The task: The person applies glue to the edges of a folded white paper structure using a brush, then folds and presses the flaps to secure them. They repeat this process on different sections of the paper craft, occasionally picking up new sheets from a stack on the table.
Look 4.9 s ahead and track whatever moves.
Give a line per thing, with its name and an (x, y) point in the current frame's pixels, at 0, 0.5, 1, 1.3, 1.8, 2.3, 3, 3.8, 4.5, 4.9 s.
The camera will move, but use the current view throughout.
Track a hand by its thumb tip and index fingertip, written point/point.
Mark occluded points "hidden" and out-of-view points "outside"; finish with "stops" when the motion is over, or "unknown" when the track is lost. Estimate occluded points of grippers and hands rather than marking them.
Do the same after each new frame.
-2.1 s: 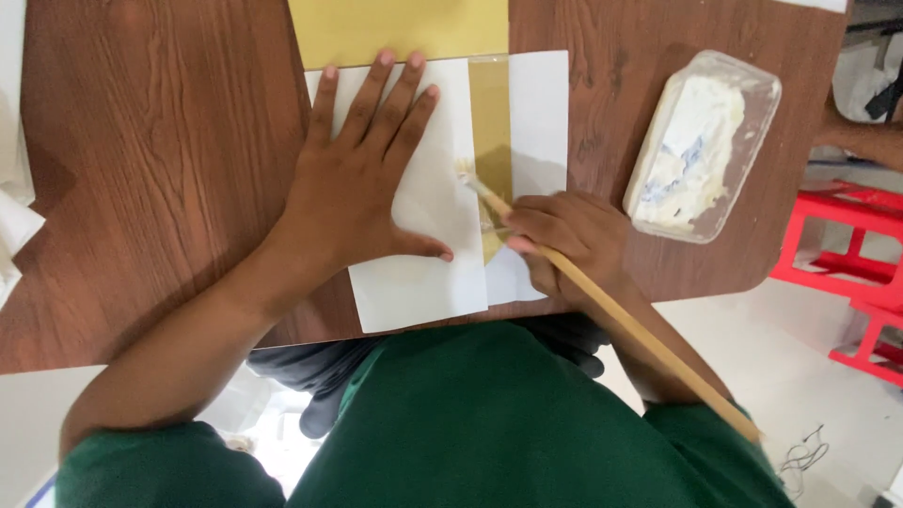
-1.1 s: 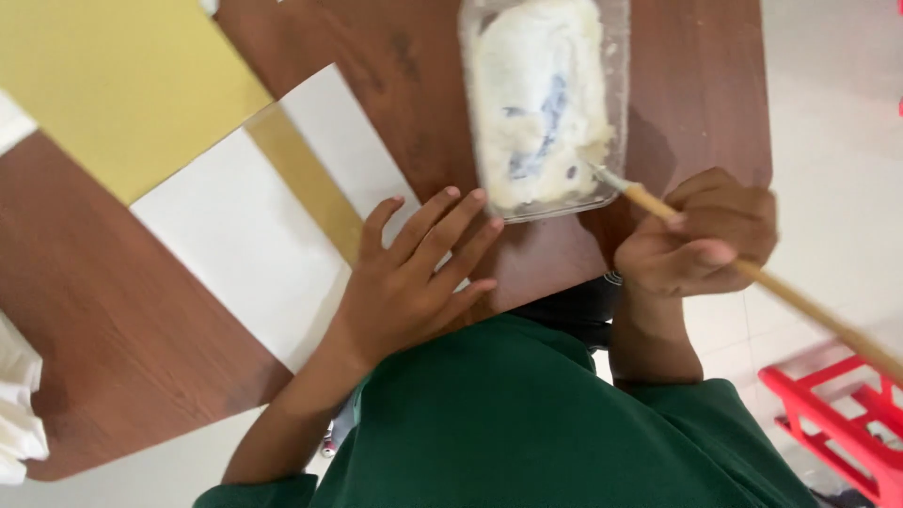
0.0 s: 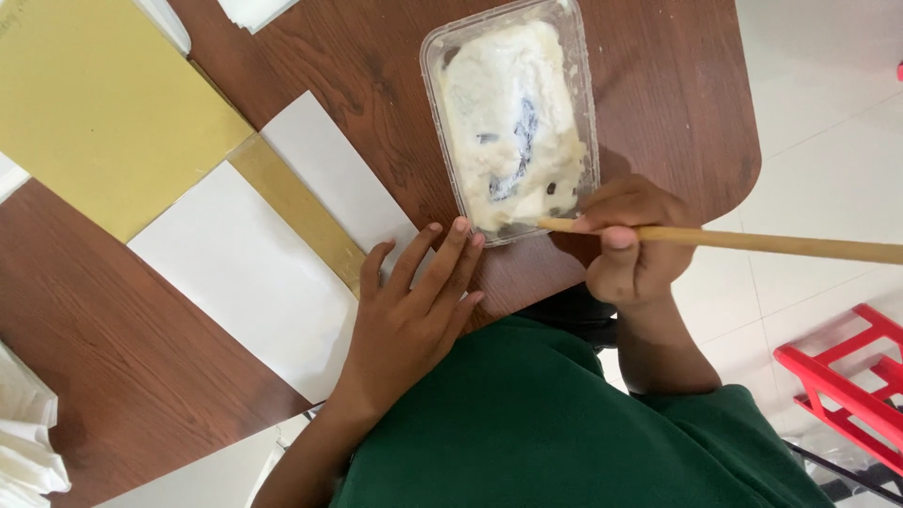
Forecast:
long wooden glue brush: (684, 237) (683, 191) (675, 182) (672, 219) (673, 188) (677, 193) (576, 183) (349, 263) (275, 136) (344, 266)
left hand: (478, 284)/(477, 237) (476, 284)/(478, 236) (476, 285)/(477, 235) (487, 295)/(476, 239) (483, 293)/(476, 239) (483, 292)/(477, 239) (346, 303)/(305, 256) (253, 257)/(197, 199) (283, 293)/(182, 182) (286, 293)/(183, 184)
right hand: (617, 233)/(584, 217) (607, 195)/(581, 200) (612, 192)/(583, 195) (603, 201)/(572, 190) (582, 199)/(562, 199) (617, 189)/(585, 186) (594, 159)/(578, 172) (280, 241)/(272, 224) (236, 200)/(269, 207) (224, 244)/(285, 220)

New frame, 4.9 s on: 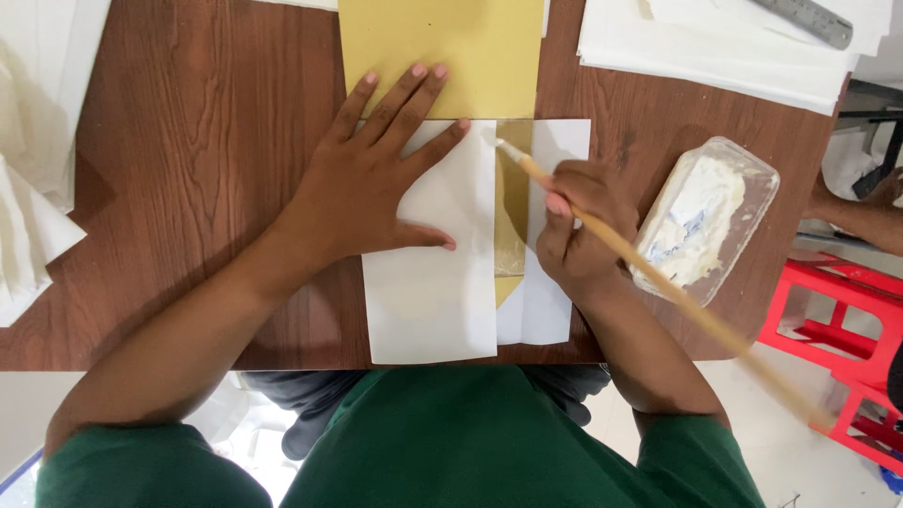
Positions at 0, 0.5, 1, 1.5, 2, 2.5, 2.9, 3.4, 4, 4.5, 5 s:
long wooden glue brush: (635, 261) (626, 281) (619, 254) (640, 262) (649, 258) (623, 255) (593, 386) (616, 331) (659, 327) (657, 337) (651, 387)
left hand: (459, 250)/(470, 119) (458, 245)/(468, 119) (458, 244)/(468, 119) (460, 244)/(467, 120) (463, 248)/(471, 133) (460, 281)/(470, 134) (462, 297)/(464, 149) stops
right hand: (551, 192)/(548, 198) (546, 213)/(544, 213) (537, 192)/(529, 184) (540, 216)/(534, 208) (535, 230)/(530, 230) (543, 224)/(536, 223) (527, 329)/(521, 306) (531, 318)/(521, 311) (543, 317)/(533, 310) (548, 322)/(539, 320) (550, 325)/(537, 313)

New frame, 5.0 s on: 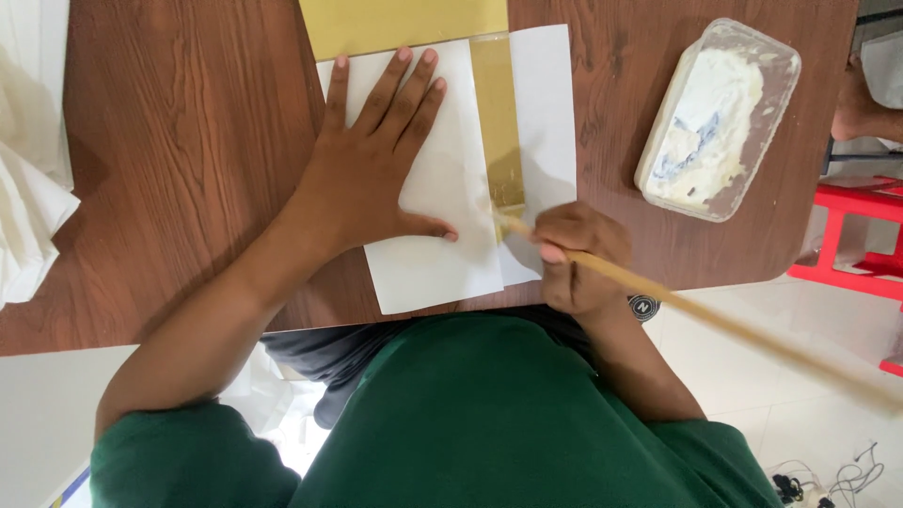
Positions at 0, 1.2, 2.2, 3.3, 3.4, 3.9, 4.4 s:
long wooden glue brush: (663, 295) (897, 209) (810, 266) (820, 249) (842, 218) (855, 223) (838, 228)
clear plastic tub of glue: (717, 120) (717, 120) (670, 176) stops
left hand: (458, 241)/(440, 79) (657, 246)/(673, 164) (657, 270)/(645, 131) (661, 281)/(650, 129) stops
right hand: (546, 244)/(535, 239) (876, 185)/(834, 188) (745, 213)/(709, 209) (748, 206)/(721, 201) (772, 203)/(727, 203) (800, 204)/(748, 205) (777, 202)/(734, 203)

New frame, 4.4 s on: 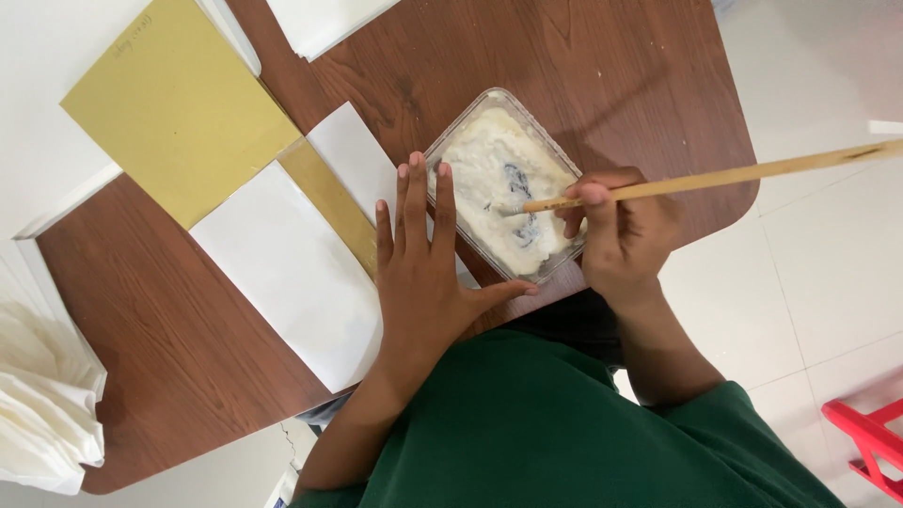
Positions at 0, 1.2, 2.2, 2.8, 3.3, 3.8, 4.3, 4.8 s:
long wooden glue brush: (684, 183) (698, 240) (699, 204) (519, 356) (503, 414) (506, 403) (496, 346) (471, 383)
clear plastic tub of glue: (506, 186) (511, 187) (525, 157) stops
left hand: (543, 287)/(444, 167) (544, 284)/(444, 168) (512, 311)/(439, 199) (348, 312)/(314, 274) (360, 312)/(310, 269) (354, 310)/(311, 268) stops
right hand: (593, 186)/(573, 193) (596, 254)/(581, 252) (732, 187)/(700, 197) (458, 351)/(450, 325) (428, 384)/(438, 355) (420, 385)/(429, 363) (409, 364)/(424, 347) (378, 356)/(399, 339)

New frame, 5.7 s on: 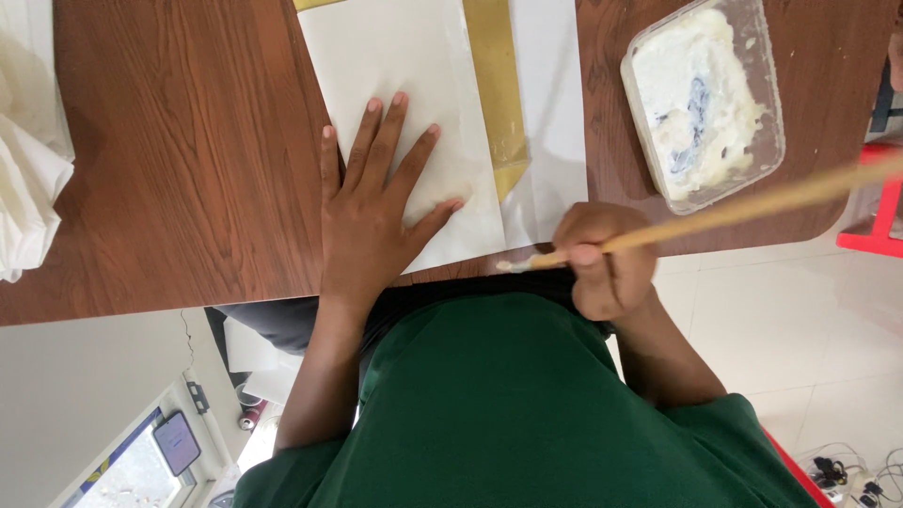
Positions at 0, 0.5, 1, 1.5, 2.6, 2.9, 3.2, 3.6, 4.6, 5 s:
long wooden glue brush: (677, 227) (659, 200) (659, 234) (687, 242) (701, 138) (703, 130) (719, 119) (717, 103) stops
folded white paper sheet: (451, 123) (451, 123) (451, 123) (451, 123) (451, 123) (451, 123) (451, 123) (451, 123) (446, 140) (441, 140)
left hand: (463, 191)/(436, 128) (463, 192)/(435, 129) (462, 194)/(436, 129) (471, 219)/(462, 174) (705, 50)/(707, 77) (699, 53)/(708, 74) (625, 84)/(645, 48) (473, 43)/(463, 25) (425, 48)/(416, 23) (429, 47)/(419, 25)
right hand: (574, 249)/(559, 248) (541, 232)/(542, 233) (539, 222)/(536, 221) (575, 216)/(593, 196) (822, 170)/(820, 181) (829, 161)/(824, 174) (838, 156)/(829, 169) (707, 245)/(713, 248) (506, 121)/(539, 86) (471, 111)/(496, 124)

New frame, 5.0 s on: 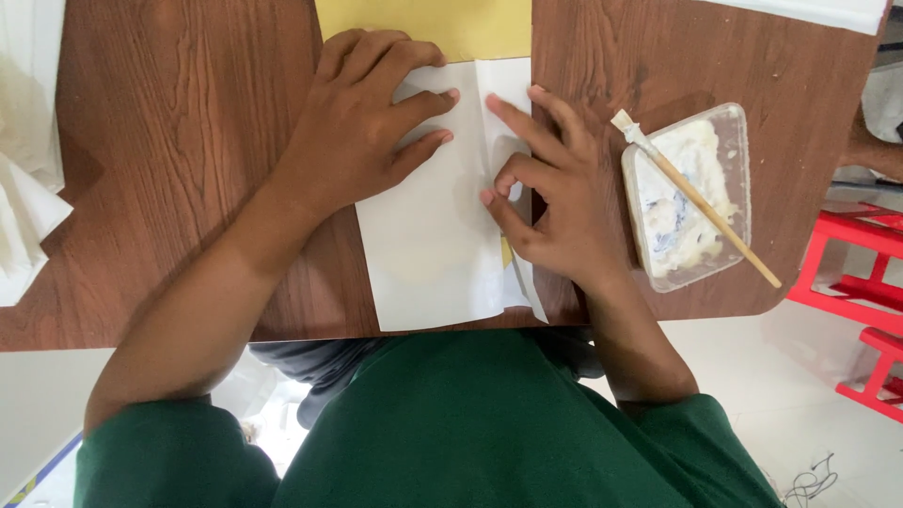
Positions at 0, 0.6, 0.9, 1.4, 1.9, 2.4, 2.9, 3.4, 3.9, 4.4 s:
left hand: (451, 121)/(445, 101) (456, 119)/(448, 99) (459, 124)/(446, 101) (474, 261)/(458, 94) (474, 265)/(458, 91) (475, 264)/(458, 92) (427, 141)/(448, 101) (427, 141)/(449, 96) (409, 138)/(461, 92) (441, 320)/(449, 272)
right hand: (485, 185)/(508, 201) (481, 182)/(506, 200) (475, 187)/(505, 201) (498, 344)/(516, 288) (496, 302)/(500, 307) (489, 312)/(495, 314) (458, 161)/(467, 86) (476, 344)/(486, 261) (530, 356)/(516, 327) (531, 293)/(521, 281)

